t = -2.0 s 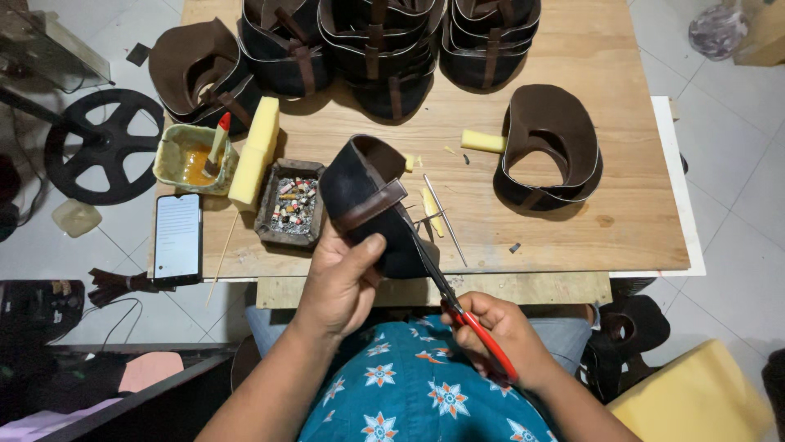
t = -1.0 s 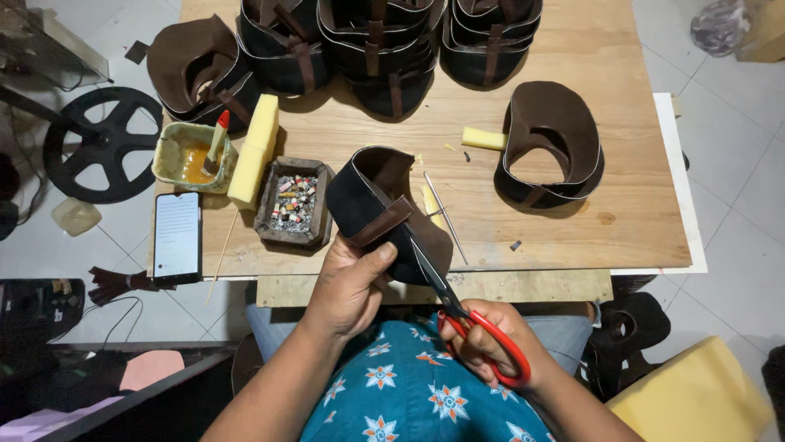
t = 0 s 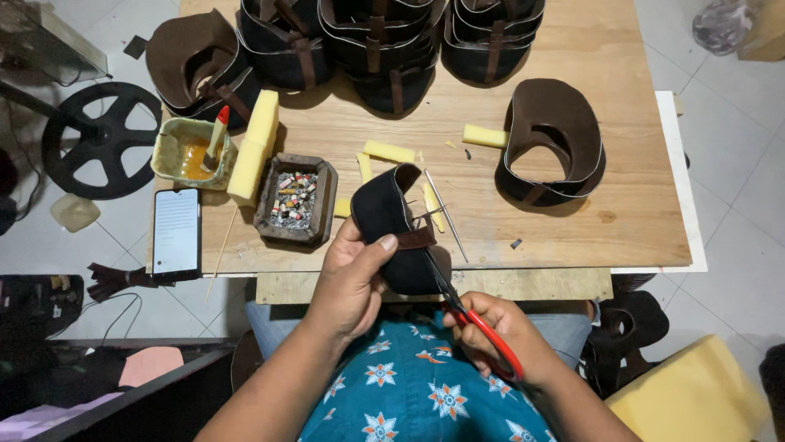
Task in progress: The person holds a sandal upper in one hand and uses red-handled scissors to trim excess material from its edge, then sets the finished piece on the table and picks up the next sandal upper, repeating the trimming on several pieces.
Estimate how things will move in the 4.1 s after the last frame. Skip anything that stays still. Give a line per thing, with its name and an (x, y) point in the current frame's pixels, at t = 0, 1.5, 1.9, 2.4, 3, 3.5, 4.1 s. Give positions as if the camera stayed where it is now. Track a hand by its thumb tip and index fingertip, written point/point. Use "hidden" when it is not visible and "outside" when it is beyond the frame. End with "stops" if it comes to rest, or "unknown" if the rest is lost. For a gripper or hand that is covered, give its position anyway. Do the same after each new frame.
red-handled scissors: (461, 309) (482, 288) (491, 286) (472, 321) (465, 315) (458, 314) (457, 307)
black sandal upper with brown strap: (396, 228) (409, 225) (387, 231) (362, 216) (396, 245) (395, 248) (401, 247)
left hand: (392, 239)/(391, 209) (437, 272)/(427, 239) (411, 253)/(405, 230) (382, 231)/(373, 196) (406, 251)/(395, 219) (403, 249)/(388, 211) (417, 257)/(402, 212)
right hand: (463, 328)/(450, 326) (450, 291)/(477, 264) (462, 312)/(475, 271) (465, 349)/(466, 328) (460, 334)/(453, 328) (453, 333)/(447, 326) (446, 328)/(446, 313)

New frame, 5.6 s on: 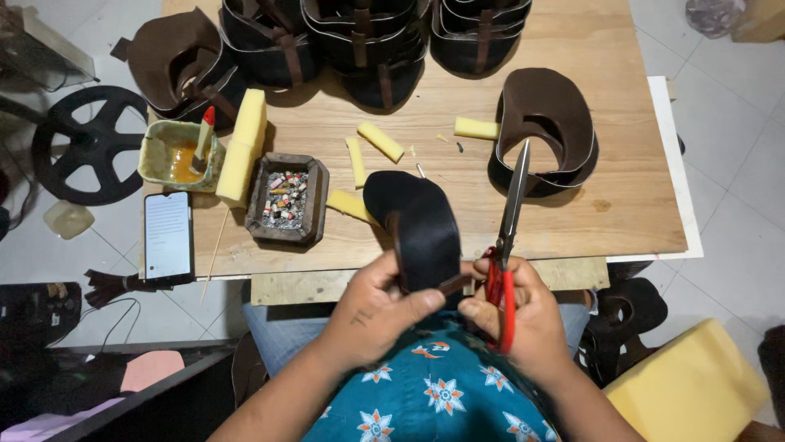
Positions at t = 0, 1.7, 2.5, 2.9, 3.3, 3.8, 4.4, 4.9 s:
red-handled scissors: (502, 255) (572, 205) (525, 215) (519, 218) (524, 217) (540, 208) (576, 152) (482, 277)
black sandal upper with brown strap: (417, 231) (613, 131) stops
black sandal upper with brown strap: outside outside outside outside (503, 9) (478, 147) (525, 106) (379, 237)
stack of nested sandal uppers: (477, 34) (477, 34) (477, 34) outside (502, 38) (476, 169) (467, 186) (467, 186)
right hand: (469, 309)/(481, 274) (577, 217)/(590, 198) (508, 224)/(537, 213) (501, 230)/(531, 220) (507, 228)/(536, 217) (514, 208)/(542, 198) (534, 164)/(559, 163) (473, 297)/(458, 268)

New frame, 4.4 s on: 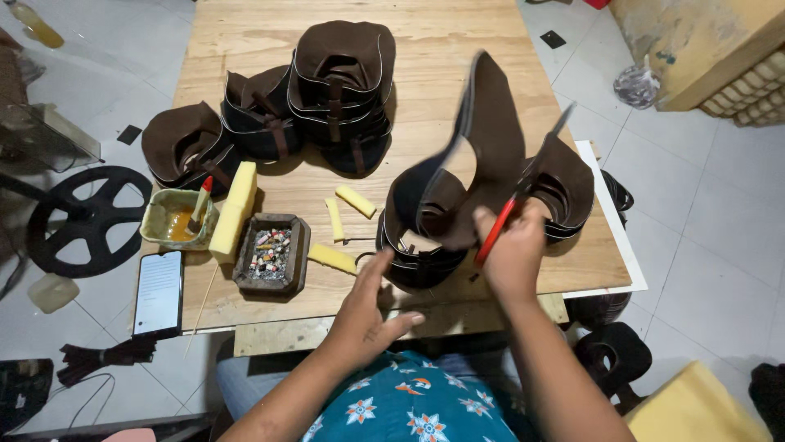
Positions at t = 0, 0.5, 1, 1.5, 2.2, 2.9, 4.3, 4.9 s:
red-handled scissors: (514, 200) (443, 309) (429, 337) (433, 344) (431, 338) (433, 340) (427, 311) (449, 358)
black sandal upper with brown strap: (466, 166) (340, 269) (335, 260) (338, 253) (348, 255) (343, 253) (357, 258) (333, 259)
left hand: (416, 317)/(393, 252) (355, 281)/(353, 242) (361, 272)/(339, 233) (364, 274)/(352, 241) (374, 283)/(365, 256) (360, 278)/(362, 249) (400, 294)/(398, 275) (351, 268)/(344, 238)
right hand: (482, 212)/(503, 210) (435, 327)/(423, 304) (425, 357)/(416, 347) (435, 356)/(417, 357) (431, 354)/(417, 349) (441, 352)/(421, 361) (427, 318)/(438, 294) (448, 388)/(444, 366)

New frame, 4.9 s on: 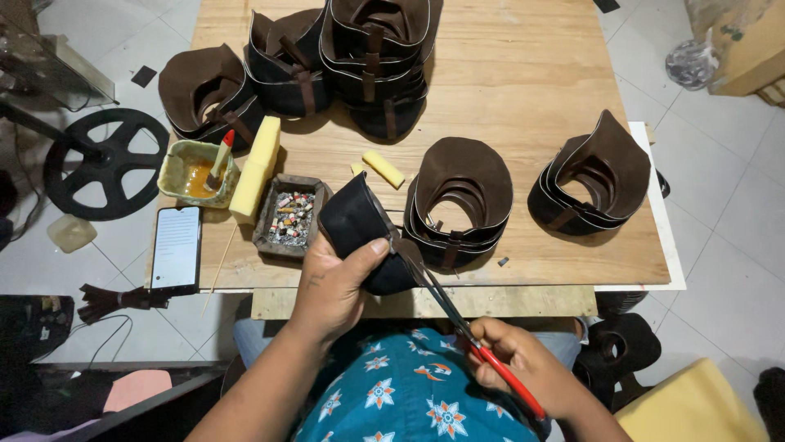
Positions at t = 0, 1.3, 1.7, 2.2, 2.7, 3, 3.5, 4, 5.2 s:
red-handled scissors: (473, 344) (467, 337) (470, 338) (467, 336) (464, 333) (462, 331) (478, 307) (484, 298) (485, 257)
black sandal upper with brown strap: (368, 236) (389, 254) (392, 253) (403, 261) (407, 259) (411, 259) (389, 251) (402, 242) (423, 250)
left hand: (383, 245)/(376, 211) (406, 261)/(400, 223) (409, 263)/(393, 220) (419, 272)/(405, 226) (428, 286)/(417, 233) (433, 294)/(419, 242) (410, 278)/(390, 218) (437, 312)/(431, 264) (427, 311)/(413, 293)
right hand: (470, 375)/(466, 351) (456, 365)/(457, 341) (461, 360)/(460, 347) (459, 358)/(452, 345) (456, 355)/(451, 341) (452, 351)/(449, 332) (466, 349)/(480, 307) (452, 317)/(472, 283) (436, 293)/(454, 270)

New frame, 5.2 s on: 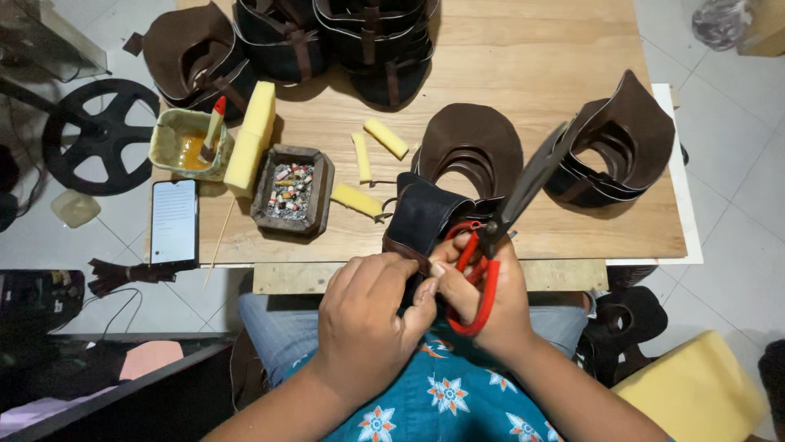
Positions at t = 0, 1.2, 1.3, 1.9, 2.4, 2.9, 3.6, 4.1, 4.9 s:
red-handled scissors: (493, 231) (453, 290) (452, 290) (469, 293) (465, 299) (468, 304) (673, 146) (509, 197) (515, 224)
black sandal upper with brown strap: (427, 223) (385, 208) (384, 208) (386, 213) (396, 215) (399, 223) (737, 80) (634, 112) (634, 112)
black sandal upper with brown strap: (469, 152) (469, 152) (469, 152) (469, 152) (469, 152) (469, 152) (469, 152) (469, 152) (403, 196)
left hand: (431, 288)/(416, 269) (391, 235)/(392, 230) (389, 234)/(390, 230) (387, 234)/(376, 209) (416, 242)/(387, 200) (413, 245)/(387, 204) (435, 280)/(430, 237) (429, 292)/(427, 263) (440, 264)/(440, 209)
right hand: (441, 269)/(460, 245) (441, 327)/(452, 290) (440, 328)/(450, 297) (452, 322)/(457, 286) (449, 324)/(448, 297) (452, 331)/(454, 307) (652, 172)/(689, 148) (513, 218)/(524, 189) (484, 266)/(494, 221)

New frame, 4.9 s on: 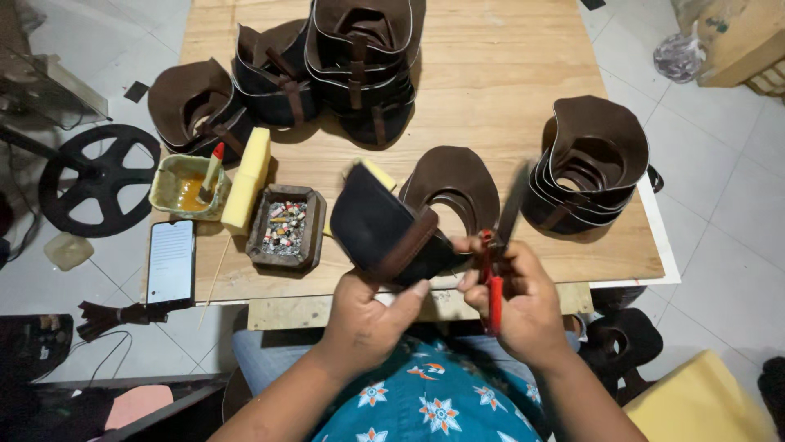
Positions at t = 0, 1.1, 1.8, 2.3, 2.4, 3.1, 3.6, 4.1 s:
red-handled scissors: (495, 252) (449, 325) (447, 327) (448, 334) (448, 333) (457, 331) stops
black sandal upper with brown strap: (390, 230) (367, 248) (368, 252) (360, 244) (360, 243) (390, 252) (391, 258) (392, 262)
left hand: (427, 292)/(425, 241) (377, 272)/(365, 227) (382, 284)/(389, 243) (370, 268)/(375, 233) (374, 267)/(376, 231) (367, 263)/(379, 221) (389, 265)/(388, 230) (381, 274)/(389, 233)
right hand: (470, 293)/(477, 249) (455, 347)/(436, 341) (467, 348)/(434, 349) (455, 361)/(439, 351) (454, 359)/(440, 348) (444, 351)/(440, 337) (445, 355)/(444, 335) (442, 350)/(444, 330)

